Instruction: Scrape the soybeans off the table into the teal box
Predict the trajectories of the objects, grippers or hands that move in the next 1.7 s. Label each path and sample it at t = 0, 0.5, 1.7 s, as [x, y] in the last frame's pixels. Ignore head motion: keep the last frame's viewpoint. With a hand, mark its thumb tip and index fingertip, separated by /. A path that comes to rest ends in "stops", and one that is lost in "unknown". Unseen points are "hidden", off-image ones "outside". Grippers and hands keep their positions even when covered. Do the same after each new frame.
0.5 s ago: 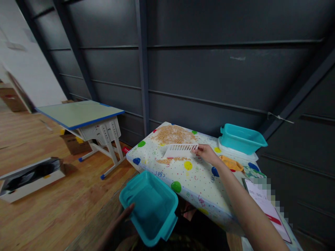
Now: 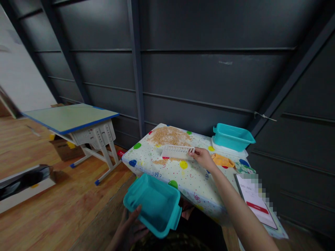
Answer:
white slotted plastic scraper: [177, 152] [180, 157] [204, 183]
right hand: [188, 153]/[191, 157] [192, 163]/[193, 169] [209, 188]/[208, 191]

